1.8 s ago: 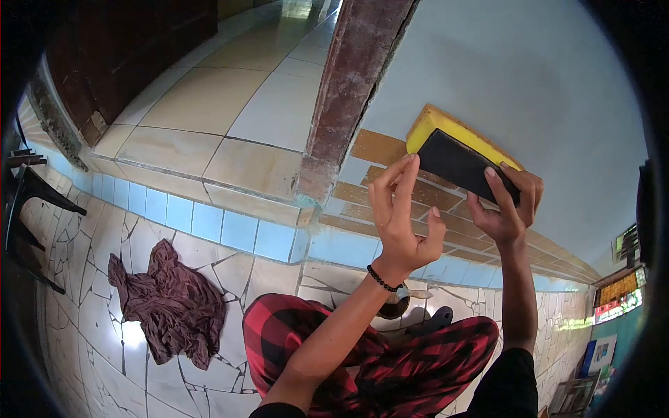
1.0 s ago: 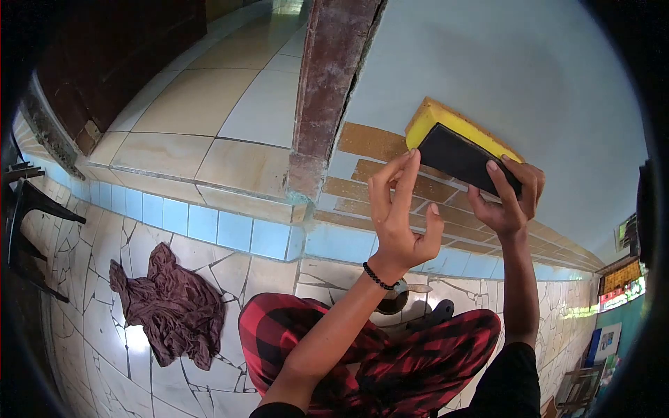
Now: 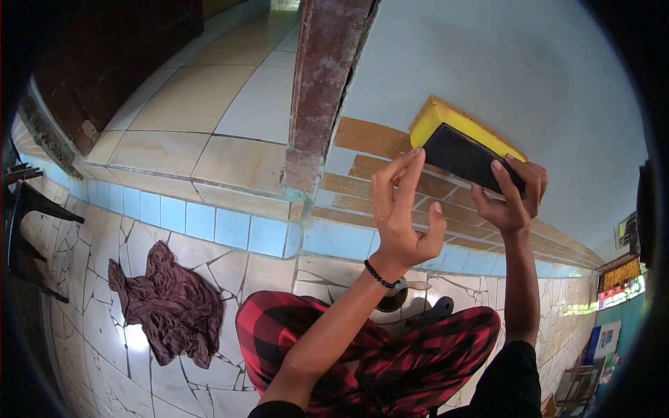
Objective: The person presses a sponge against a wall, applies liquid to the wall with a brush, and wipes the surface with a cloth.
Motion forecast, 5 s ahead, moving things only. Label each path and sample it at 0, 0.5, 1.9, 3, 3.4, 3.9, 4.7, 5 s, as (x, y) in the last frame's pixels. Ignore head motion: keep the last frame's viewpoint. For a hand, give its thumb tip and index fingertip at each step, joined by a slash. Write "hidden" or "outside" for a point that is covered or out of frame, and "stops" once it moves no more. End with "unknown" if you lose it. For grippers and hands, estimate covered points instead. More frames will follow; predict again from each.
yellow sponge with black backing: (468, 149) (467, 151) (463, 150) (463, 149) (463, 149) (462, 149) (566, 210) (566, 222)
left hand: (430, 203)/(418, 150) (431, 205)/(418, 151) (428, 202)/(414, 149) (428, 201)/(412, 148) (427, 201)/(411, 149) (426, 202)/(411, 149) (459, 222)/(459, 172) (461, 229)/(468, 177)
right hand: (482, 178)/(490, 164) (480, 177)/(488, 165) (478, 177)/(486, 165) (477, 176)/(484, 164) (477, 177)/(485, 165) (475, 177)/(483, 165) (560, 242)/(588, 240) (559, 252)/(588, 251)

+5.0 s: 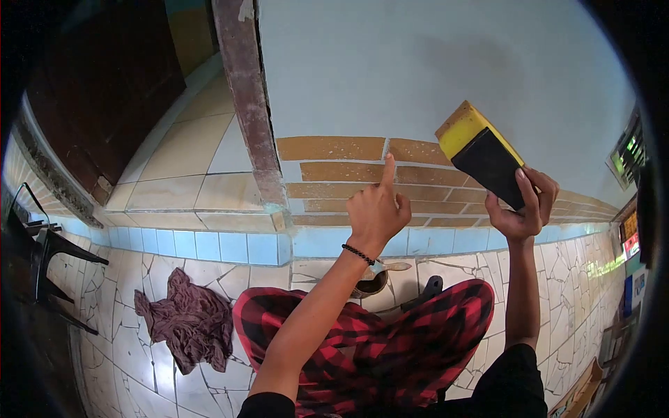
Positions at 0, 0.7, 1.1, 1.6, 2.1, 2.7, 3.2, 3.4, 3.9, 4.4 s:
yellow sponge with black backing: (483, 155) (375, 123) (364, 122) (352, 127) (354, 127) (353, 127) (360, 127) (366, 126) (378, 127) (387, 130)
left hand: (397, 198)/(387, 153) (311, 177)/(293, 154) (309, 173)/(299, 142) (321, 179)/(311, 143) (322, 180)/(311, 144) (323, 178)/(310, 143) (327, 180)/(313, 143) (328, 179)/(317, 141) (339, 180)/(325, 141) (338, 189)/(324, 147)
right hand: (496, 188)/(517, 171) (408, 149)/(394, 126) (398, 143)/(382, 123) (382, 147)/(389, 124) (386, 145)/(392, 126) (387, 146)/(390, 128) (386, 149)/(403, 129) (398, 146)/(408, 121) (401, 145)/(410, 124) (413, 150)/(430, 133)

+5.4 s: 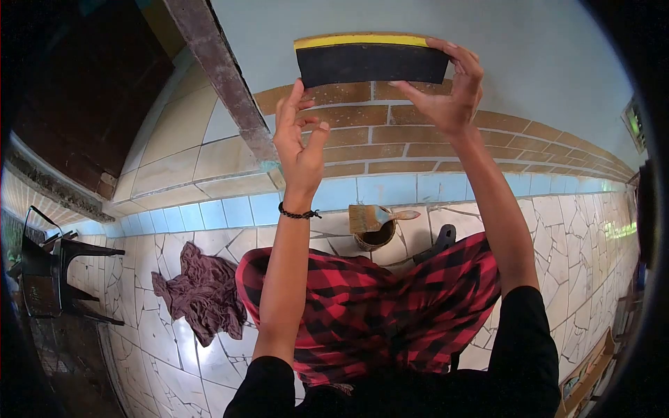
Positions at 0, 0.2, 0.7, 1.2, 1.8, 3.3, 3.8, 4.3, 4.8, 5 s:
yellow sponge with black backing: (371, 60) (370, 59) (367, 62) (366, 62) (367, 62) (363, 61) (359, 59) (362, 57) (340, 62) (338, 62)
right hand: (397, 79)/(445, 46) (398, 78)/(436, 43) (396, 80)/(428, 48) (396, 81)/(428, 50) (396, 81)/(428, 52) (396, 82)/(399, 58) (396, 81)/(397, 56) (399, 77)/(400, 54) (403, 78)/(406, 55) (402, 78)/(405, 55)

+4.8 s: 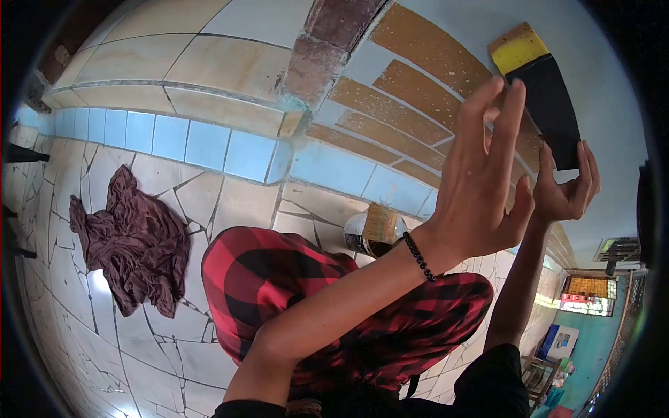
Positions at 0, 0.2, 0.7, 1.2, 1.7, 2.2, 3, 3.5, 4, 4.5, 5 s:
yellow sponge with black backing: (544, 92) (543, 90) (537, 98) (538, 96) (536, 95) (534, 95) (536, 95) (544, 101) (556, 118) stops
left hand: (522, 178)/(513, 87) (527, 168)/(521, 73) (527, 182)/(531, 117) (517, 177)/(531, 127) (520, 177)/(531, 125) (521, 175)/(527, 123) (514, 171)/(526, 95) (509, 178)/(535, 100) (505, 174)/(557, 123) (503, 176)/(557, 124) (505, 178)/(564, 137)
right hand: (547, 142)/(578, 144) (547, 143)/(579, 144) (542, 149)/(576, 150) (543, 147)/(575, 148) (541, 145)/(574, 147) (541, 146)/(573, 147) (539, 145)/(570, 143) (540, 148)/(572, 144) (543, 154)/(575, 151) stops

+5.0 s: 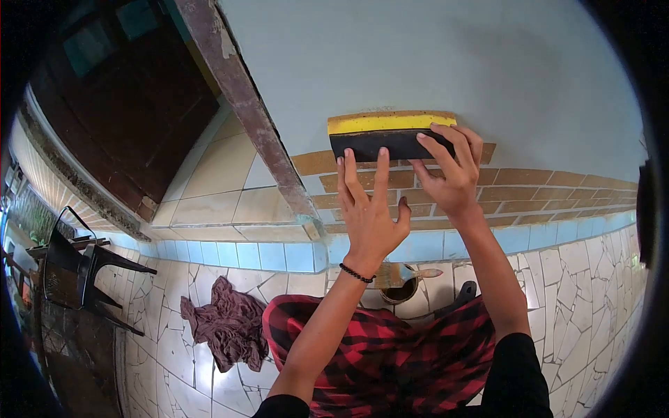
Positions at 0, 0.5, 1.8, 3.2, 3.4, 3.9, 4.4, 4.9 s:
left hand: (397, 201)/(384, 149) (398, 198)/(399, 145) (393, 197)/(398, 143) (398, 191)/(398, 138) (398, 192)/(399, 139) (396, 187)/(399, 135) (394, 191)/(390, 138) (393, 192)/(391, 137)
right hand: (422, 159)/(422, 137) (424, 158)/(423, 136) (414, 155)/(419, 132) (424, 149)/(428, 131) (426, 145)/(432, 128) (424, 138)/(430, 123) (409, 138)/(431, 124) (408, 136)/(430, 124)

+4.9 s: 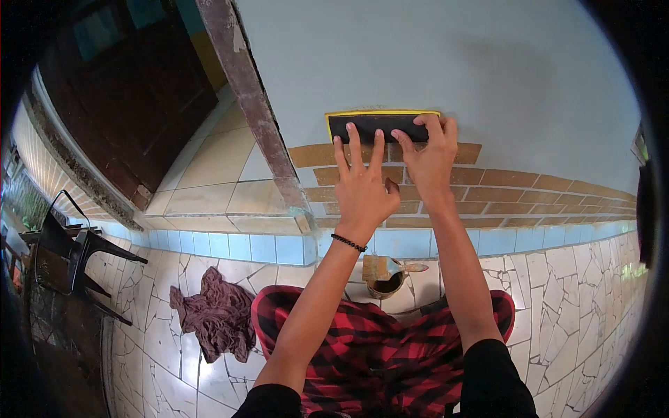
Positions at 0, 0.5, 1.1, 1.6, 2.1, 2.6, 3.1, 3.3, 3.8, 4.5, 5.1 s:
left hand: (382, 183)/(382, 133) (384, 184)/(382, 133) (382, 184)/(379, 132) (384, 189)/(379, 137) (387, 185)/(379, 134) (389, 183)/(379, 133) (388, 182)/(379, 135) (388, 184)/(380, 136) (388, 183)/(378, 135) (389, 182)/(377, 137) (316, 233)/(306, 210)
right hand: (398, 132)/(418, 122) (398, 133)/(418, 124) (397, 132)/(417, 128) (403, 148)/(414, 133) (403, 144)/(413, 127) (421, 135)/(417, 127) (419, 135)/(423, 125) (420, 135)/(425, 126) (413, 133)/(424, 126) (404, 137)/(422, 125) (402, 153)/(396, 124)

